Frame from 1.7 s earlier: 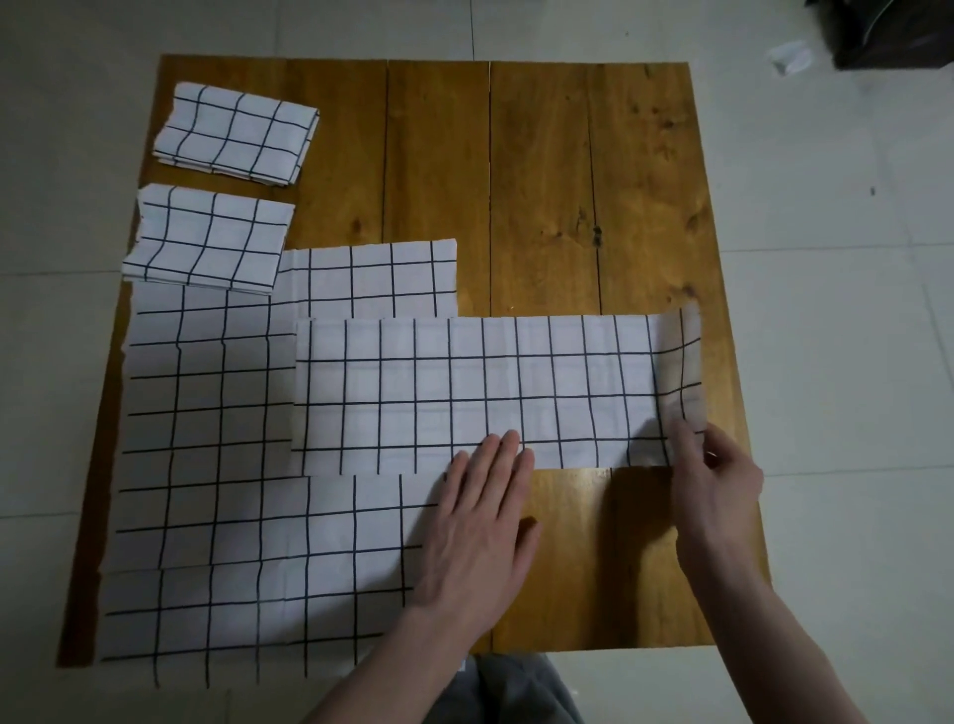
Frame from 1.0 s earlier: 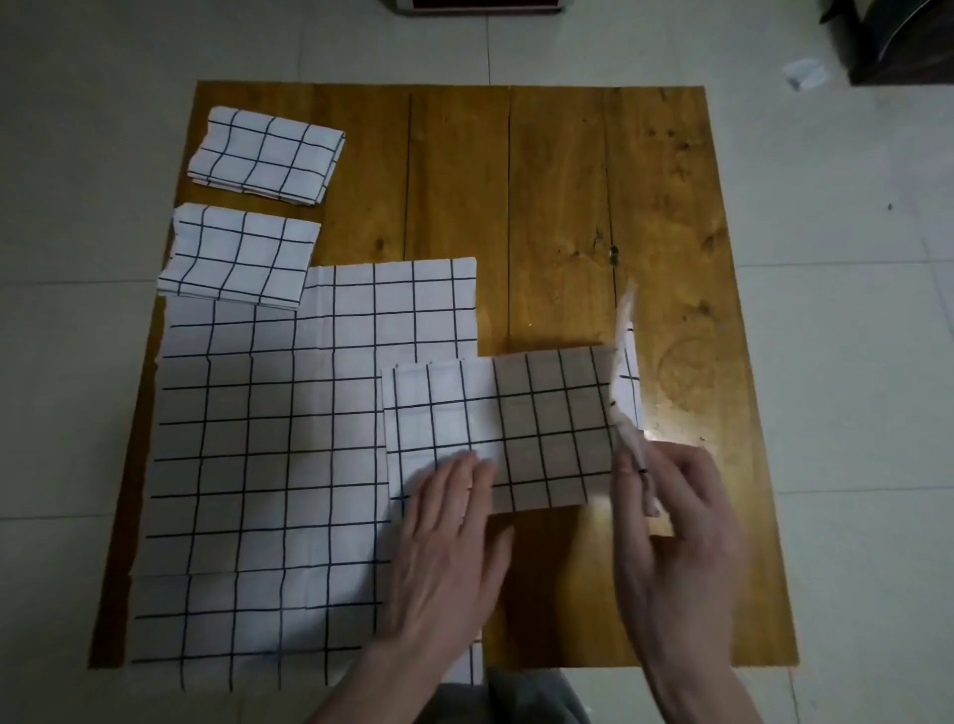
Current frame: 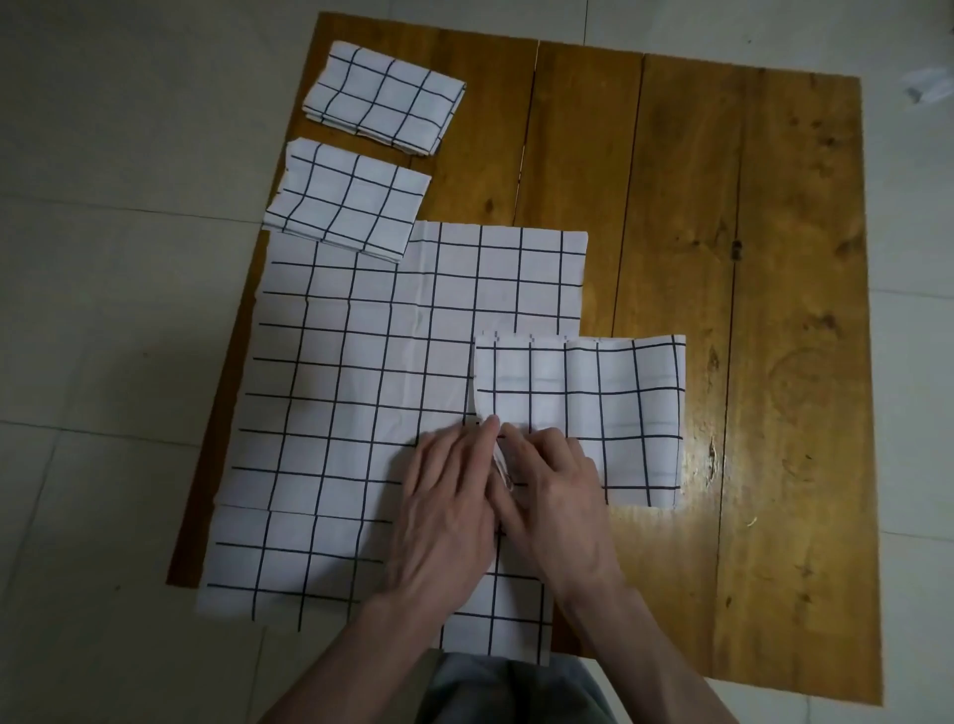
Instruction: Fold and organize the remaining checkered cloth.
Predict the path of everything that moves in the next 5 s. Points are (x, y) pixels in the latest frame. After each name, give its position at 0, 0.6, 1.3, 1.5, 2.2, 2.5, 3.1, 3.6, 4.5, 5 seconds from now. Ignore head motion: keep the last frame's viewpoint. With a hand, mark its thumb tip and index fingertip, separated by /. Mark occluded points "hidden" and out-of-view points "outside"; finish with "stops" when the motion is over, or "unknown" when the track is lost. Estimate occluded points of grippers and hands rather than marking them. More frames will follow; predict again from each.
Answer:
folded white checkered cloth: (581, 418) (577, 415) (584, 412) (582, 414) (583, 413) (580, 414) (573, 415) (625, 388) (600, 378) (596, 377)
left hand: (482, 483)/(488, 421) (518, 506)/(513, 439) (551, 534)/(539, 459) (546, 545)/(544, 473) (540, 560)/(537, 486) (542, 561)/(536, 487) (542, 535)/(534, 475) (595, 555)/(596, 481) (574, 561)/(556, 486) (569, 551)/(555, 480)
right hand: (492, 466)/(504, 426) (620, 486)/(624, 430) (623, 507)/(658, 438) (624, 511)/(656, 441) (568, 575)/(592, 497) (642, 558)/(678, 493) (679, 476)/(639, 406) (643, 493)/(659, 446) (571, 542)/(575, 475) (572, 545)/(576, 473)

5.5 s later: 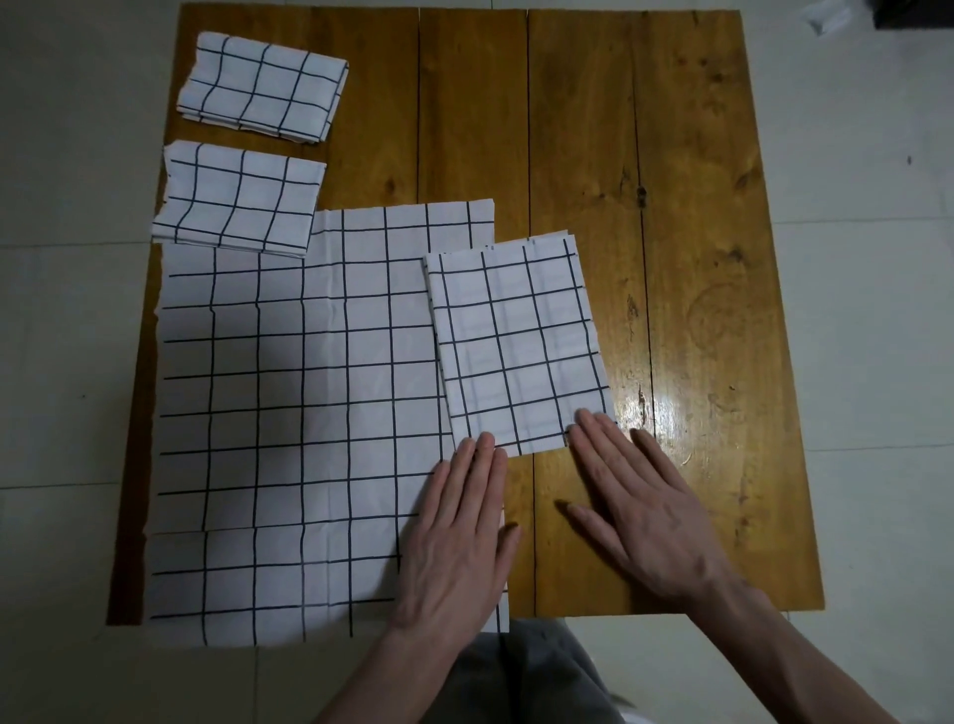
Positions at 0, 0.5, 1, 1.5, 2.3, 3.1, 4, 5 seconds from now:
folded white checkered cloth: (517, 343) (518, 341) (517, 344) (547, 397) (516, 398) (523, 365) (549, 333) (555, 368)
left hand: (518, 521)/(492, 450) (478, 491)/(503, 449) (482, 482)/(512, 451) (491, 486)/(508, 468) (438, 498)/(455, 463) (456, 400)/(432, 426) (478, 346)/(472, 353) (482, 376)/(476, 384)
right hand: (571, 498)/(580, 426) (596, 475)/(580, 423) (594, 444)/(582, 423) (630, 489)/(610, 440) (606, 455)/(588, 434) (594, 354)/(589, 365) (625, 306)/(621, 315) (618, 379)/(637, 332)

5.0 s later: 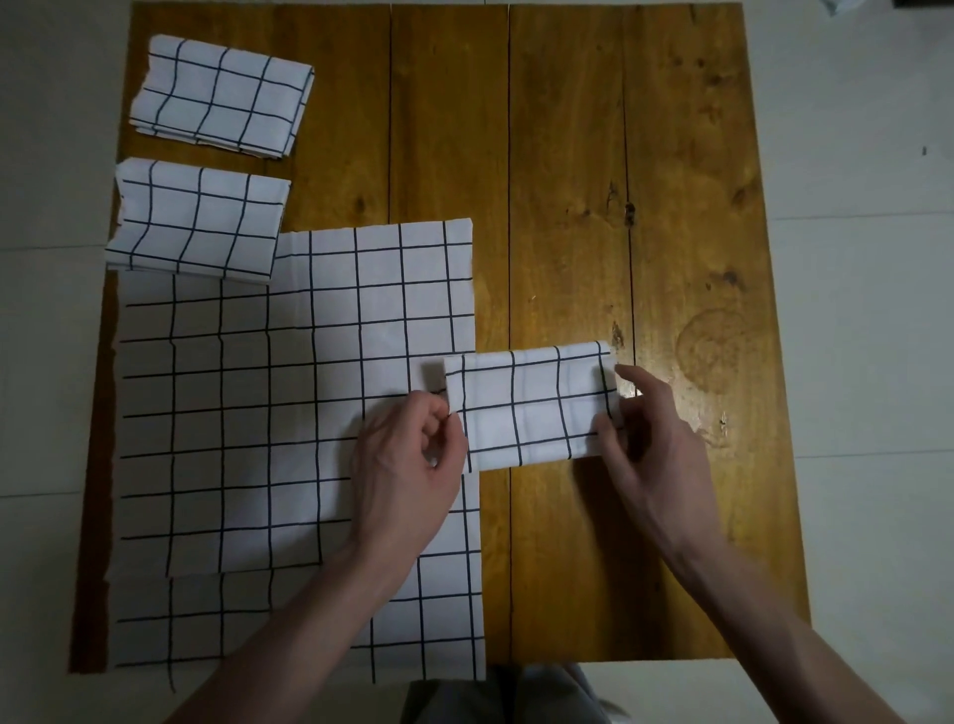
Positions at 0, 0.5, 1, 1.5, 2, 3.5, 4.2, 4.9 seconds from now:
folded white checkered cloth: (532, 406) (535, 422) (555, 397) (565, 390) (560, 388) (531, 418) (539, 413) (540, 449)
left hand: (453, 417)/(446, 427) (453, 443)/(452, 448) (465, 419)/(458, 410) (505, 484)/(494, 416) (505, 496)/(491, 429) (508, 531)/(488, 458) (493, 478)/(500, 451) (464, 475)/(477, 460)
right hand: (599, 418)/(620, 367) (609, 445)/(612, 412) (616, 430)/(633, 401) (559, 432)/(581, 363) (567, 390)/(588, 328) (545, 517)/(548, 445) (569, 470)/(556, 444) (606, 459)/(616, 397)

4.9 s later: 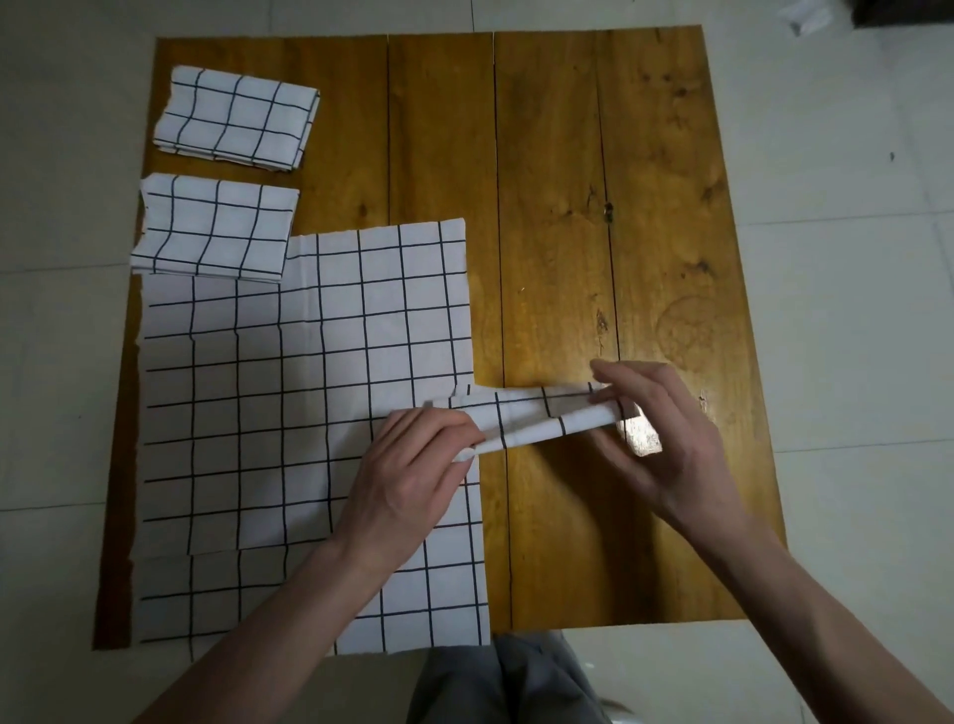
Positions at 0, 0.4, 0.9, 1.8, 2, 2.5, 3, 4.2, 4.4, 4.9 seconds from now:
folded white checkered cloth: (531, 417) (520, 418) (530, 425) (521, 423) (532, 448) (509, 433) (477, 466) outside outside outside
left hand: (463, 444)/(474, 429) (464, 451)/(462, 422) (463, 383)/(451, 421) (474, 418)/(490, 381) (491, 420)/(505, 388) (481, 383)/(482, 394) (416, 397)/(426, 403) outside outside outside
right hand: (591, 424)/(597, 365) (589, 415)/(584, 400) (597, 377)/(580, 377) (582, 384)/(620, 315) (545, 378)/(528, 353) (541, 367)/(556, 370) (555, 312)/(533, 375) outside outside outside

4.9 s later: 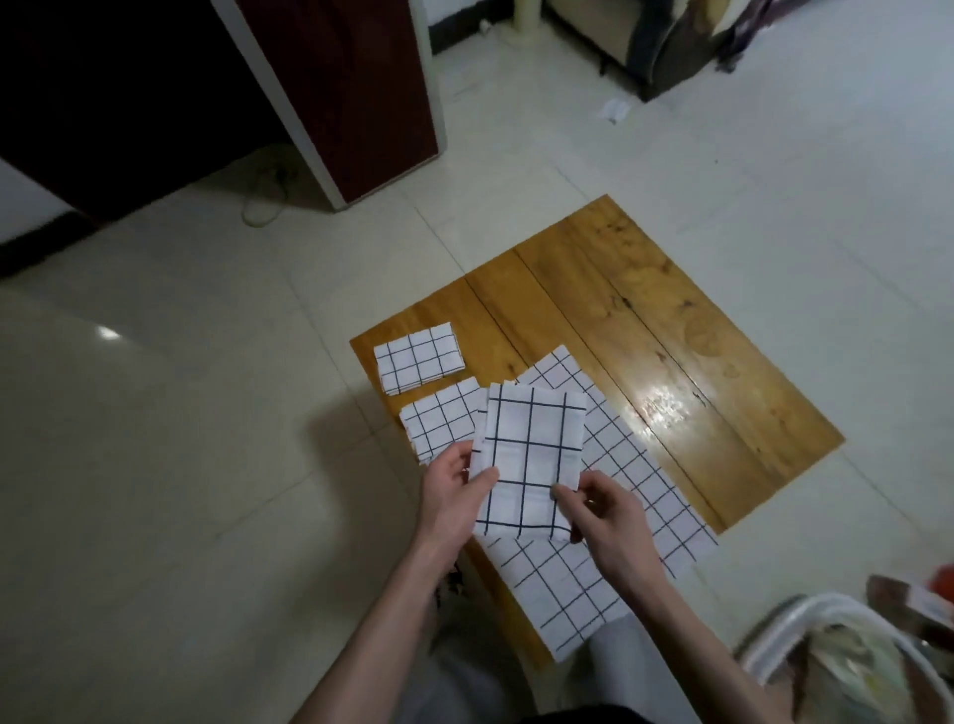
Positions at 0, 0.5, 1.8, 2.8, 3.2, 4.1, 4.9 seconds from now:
folded white checkered cloth: (529, 461) (522, 494) (496, 486) (524, 469) (517, 479) (510, 476) (499, 477)
large white checkered cloth: (599, 475) (599, 475) (599, 475) (599, 475) (599, 475) (599, 475) (579, 453)
left hand: (496, 474)/(490, 449) (490, 487)/(492, 470) (480, 462)/(486, 445) (504, 450)/(513, 432) (499, 484)/(511, 447) (495, 439)/(500, 407) (493, 483)/(512, 455)
right hand: (557, 489)/(564, 506) (541, 523)/(539, 542) (506, 508)/(506, 517) (540, 489)/(537, 497) (524, 496)/(524, 513) (511, 477)/(531, 460) (528, 461)/(547, 446)

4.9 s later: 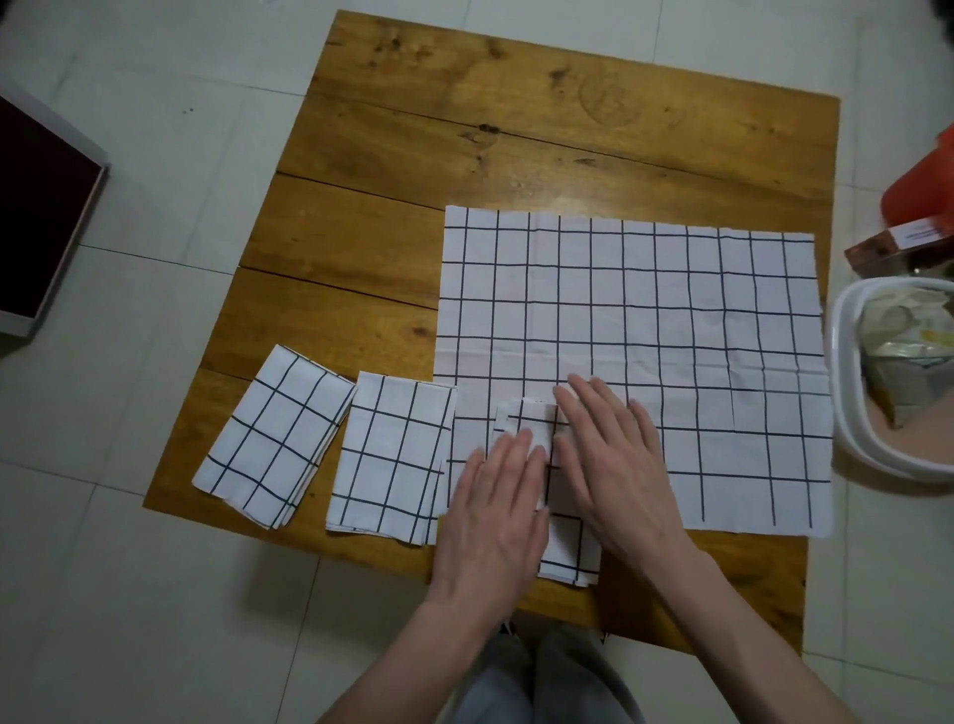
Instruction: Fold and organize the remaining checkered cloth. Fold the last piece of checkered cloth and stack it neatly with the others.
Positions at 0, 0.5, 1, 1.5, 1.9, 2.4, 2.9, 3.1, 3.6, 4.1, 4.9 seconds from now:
large white checkered cloth: (628, 363) (636, 316) (639, 251) (641, 250) (641, 250) (641, 250) (641, 250) (641, 250) (641, 250) (643, 243) (653, 248)
left hand: (541, 507)/(529, 444) (541, 511)/(530, 448) (551, 483)/(535, 435) (595, 443)/(564, 385) (807, 350)/(716, 279) outside outside outside (857, 104)/(762, 140) (680, 276)/(635, 287) (683, 286)/(674, 290)
right hand: (563, 435)/(563, 390) (580, 372)/(579, 325) (577, 306)/(578, 262) (663, 339)/(673, 268) outside outside outside outside outside (695, 154)/(640, 161) (678, 171)/(666, 178)

